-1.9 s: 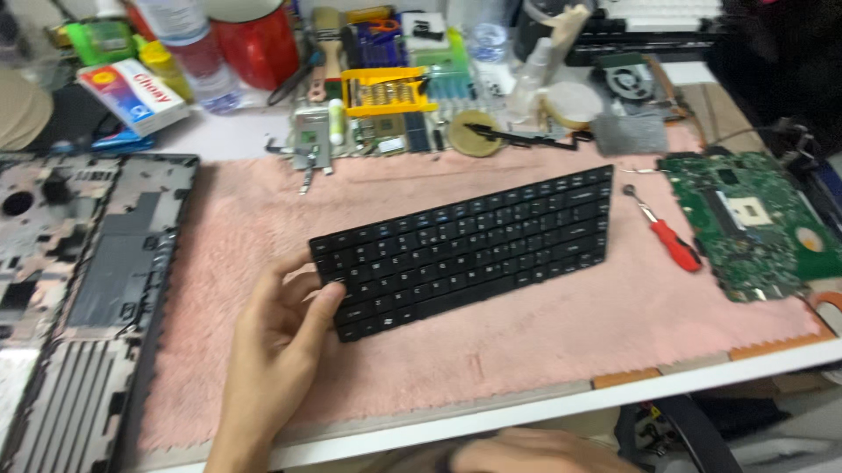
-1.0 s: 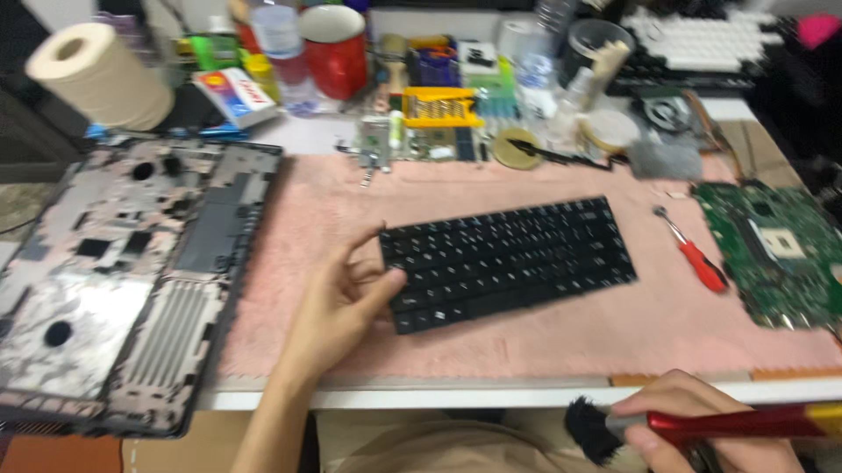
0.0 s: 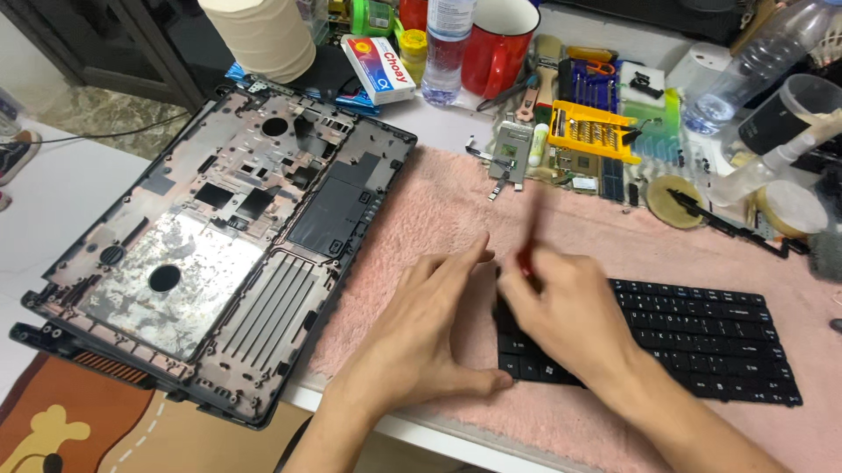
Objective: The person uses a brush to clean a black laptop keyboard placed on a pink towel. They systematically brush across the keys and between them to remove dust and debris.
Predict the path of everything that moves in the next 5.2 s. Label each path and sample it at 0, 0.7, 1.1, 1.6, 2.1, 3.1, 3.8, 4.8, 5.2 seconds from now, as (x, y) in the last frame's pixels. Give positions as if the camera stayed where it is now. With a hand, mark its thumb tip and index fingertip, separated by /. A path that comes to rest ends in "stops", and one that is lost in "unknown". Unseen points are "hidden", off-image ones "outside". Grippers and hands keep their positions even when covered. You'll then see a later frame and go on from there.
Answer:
black laptop keyboard: (645, 338) (645, 338) (645, 338) (645, 338) (651, 340) (658, 343) (595, 340) stops
brush with red and yellow handle: (529, 250) (552, 344) (602, 251) (576, 329) (555, 351) (558, 385) (617, 396) (565, 296) (585, 233)
left hand: (506, 388)/(483, 235) (514, 424)/(490, 237) (523, 386)/(490, 246) (525, 409)/(500, 252) (523, 422)/(501, 247) (525, 428)/(502, 239) (525, 405)/(507, 249) (508, 389)/(494, 235) (509, 393)/(492, 239)
right hand: (503, 278)/(521, 293) (519, 361)/(513, 361) (558, 268)/(550, 252) (556, 359)/(538, 364) (541, 374)/(533, 374) (558, 397)/(552, 398) (588, 392)/(579, 392) (529, 327)/(532, 341) (543, 255)/(565, 293)

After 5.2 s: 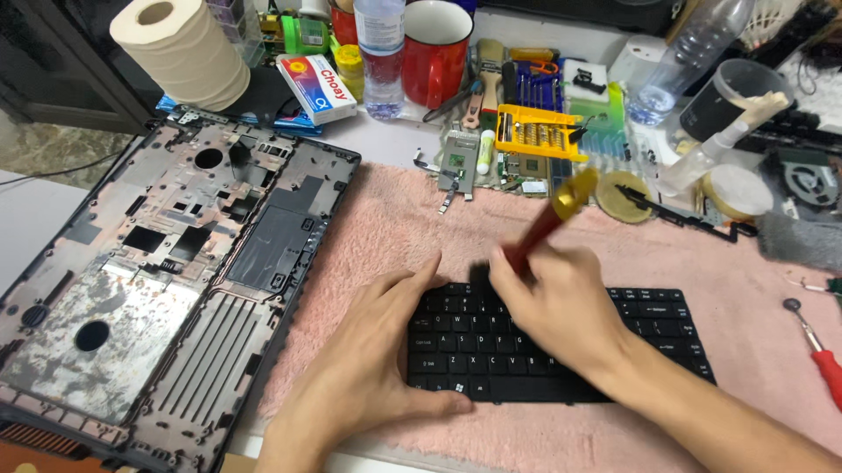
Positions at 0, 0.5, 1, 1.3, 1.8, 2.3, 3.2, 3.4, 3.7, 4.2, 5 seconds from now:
brush with red and yellow handle: (533, 239) (556, 264) (569, 282) (585, 256) (607, 281) (618, 278) (647, 390) (737, 316) (733, 321) (638, 307) (760, 317)
left hand: (468, 415)/(438, 256) (470, 416)/(435, 252) (466, 415)/(435, 250) (469, 415)/(437, 246) (460, 418)/(434, 256) (459, 413)/(437, 263) (465, 414)/(438, 251) (485, 422)/(455, 258) (539, 411)/(509, 282) (540, 414)/(489, 274) (540, 416)/(490, 274)
right hand: (494, 266)/(520, 302) (513, 292)/(527, 323) (529, 307)/(545, 333) (544, 286)/(558, 312) (561, 295)/(568, 315) (570, 293)/(567, 299) (594, 396)/(591, 405) (640, 329)/(615, 311) (608, 295)/(606, 278) (548, 294)/(541, 272) (640, 321)/(615, 313)

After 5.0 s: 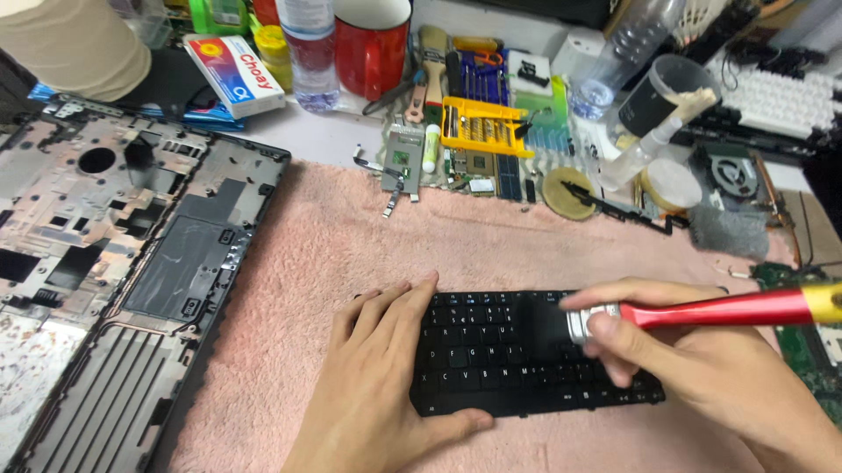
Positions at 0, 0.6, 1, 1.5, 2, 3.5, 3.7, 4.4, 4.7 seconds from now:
brush with red and yellow handle: (691, 313) (588, 296) (648, 299) (627, 268) (607, 321) (664, 324) (657, 412) (759, 337) (688, 287)
left hand: (489, 427)/(432, 281) (487, 427)/(430, 281) (488, 424)/(430, 277) (488, 422)/(430, 278) (485, 423)/(428, 279) (470, 419)/(423, 272) (468, 421)/(422, 273) (478, 418)/(430, 280) (485, 418)/(432, 278)
right hand: (583, 321)/(559, 314) (516, 301)/(516, 324) (562, 312)/(555, 333) (557, 287)/(541, 268) (550, 342)/(527, 320) (596, 326)/(581, 297) (595, 410)/(584, 389) (708, 325)/(658, 313) (609, 290)/(590, 277)

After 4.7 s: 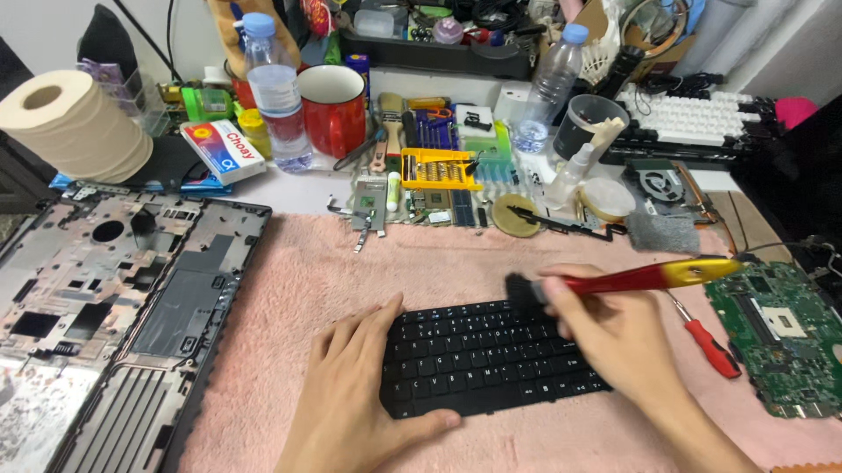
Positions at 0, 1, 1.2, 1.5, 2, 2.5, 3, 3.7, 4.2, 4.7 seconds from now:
brush with red and yellow handle: (618, 281) (621, 262) (630, 335) (652, 269) (667, 283) (669, 335) (567, 365) (476, 354) (482, 337) (668, 348)
left hand: (459, 421)/(398, 299) (457, 424)/(401, 300) (456, 426)/(402, 301) (445, 434)/(392, 299) (442, 435)/(392, 300) outside/(333, 309) (371, 468)/(332, 304) (348, 466)/(330, 301) (340, 459)/(325, 296) outside/(315, 314)
right hand: (554, 292)/(540, 284) (568, 288)/(562, 287) (589, 351)/(593, 376) (596, 284)/(586, 294) (603, 307)/(595, 330) (598, 354)/(592, 382) (505, 390)/(501, 388) (431, 380)/(427, 372) (425, 365)/(420, 352) (593, 353)/(611, 386)

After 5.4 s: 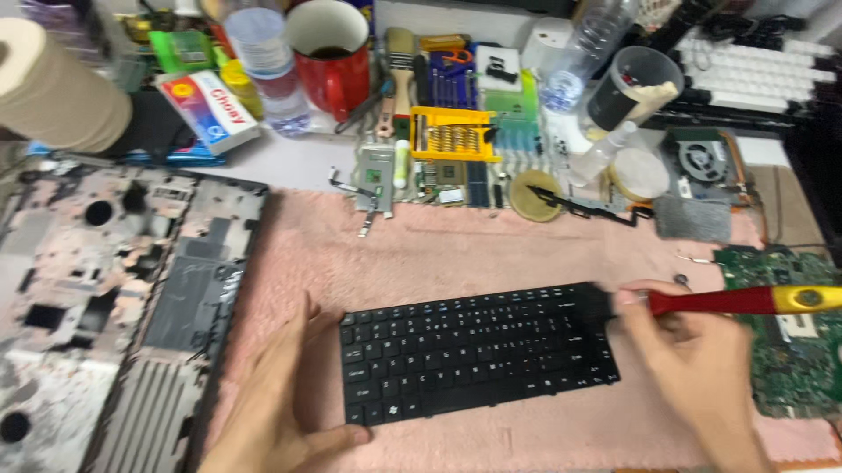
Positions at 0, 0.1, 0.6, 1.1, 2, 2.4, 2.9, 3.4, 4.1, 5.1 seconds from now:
black laptop keyboard: (478, 351) (473, 354) (467, 349) (491, 348) (501, 338) stops
brush with red and yellow handle: (710, 301) (610, 295) (632, 294) (434, 310) (684, 293) (664, 283) (670, 292) (675, 300) stops
small clear spray bottle: (600, 155) (600, 155) (600, 155) (600, 155) (600, 155) (600, 155) (619, 147) (506, 299) (461, 307) (701, 383)
left hand: (369, 439)/(314, 298) (371, 439)/(322, 306) (371, 391)/(331, 293) (393, 426)/(310, 299) (309, 278)/(329, 281) (332, 323)/(333, 249) (368, 363)/(346, 258) (302, 298)/(269, 244) (263, 291)/(275, 243) (268, 293)/(285, 249)
right hand: (620, 303)/(624, 315) (534, 307)/(532, 302) (582, 298)/(579, 299) (395, 318)/(378, 299) (684, 324)/(686, 330) (654, 283)/(667, 244) (595, 157)/(637, 112) (496, 298)/(481, 255) (430, 301)/(421, 289) (679, 376)/(667, 343)

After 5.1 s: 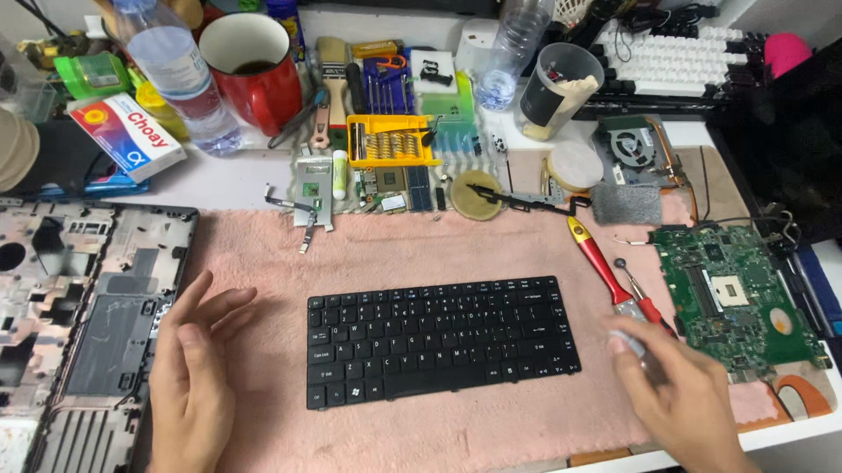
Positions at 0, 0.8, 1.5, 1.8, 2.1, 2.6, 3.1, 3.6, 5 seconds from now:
brush with red and yellow handle: (609, 280) (609, 280) (609, 280) (609, 280) (609, 280) (634, 234) (610, 248) (596, 247) (556, 276)
small clear spray bottle: (638, 357) (604, 233) (577, 135) (523, 157) stops
left hand: (190, 329)/(210, 278) (119, 373)/(201, 277) (319, 368)/(307, 282) (289, 318)/(299, 281) (289, 320)/(297, 303) outside/(302, 344) (310, 445)/(294, 351) (281, 383)/(299, 353) (274, 400)/(290, 350)
right hand: (619, 353)/(605, 323) (359, 384)/(338, 369) (557, 130)/(564, 122) (547, 181)/(577, 137) (617, 341)/(660, 342) (595, 299)/(603, 258) (552, 274)/(575, 251) (545, 271)/(566, 253) (511, 298)/(513, 279)

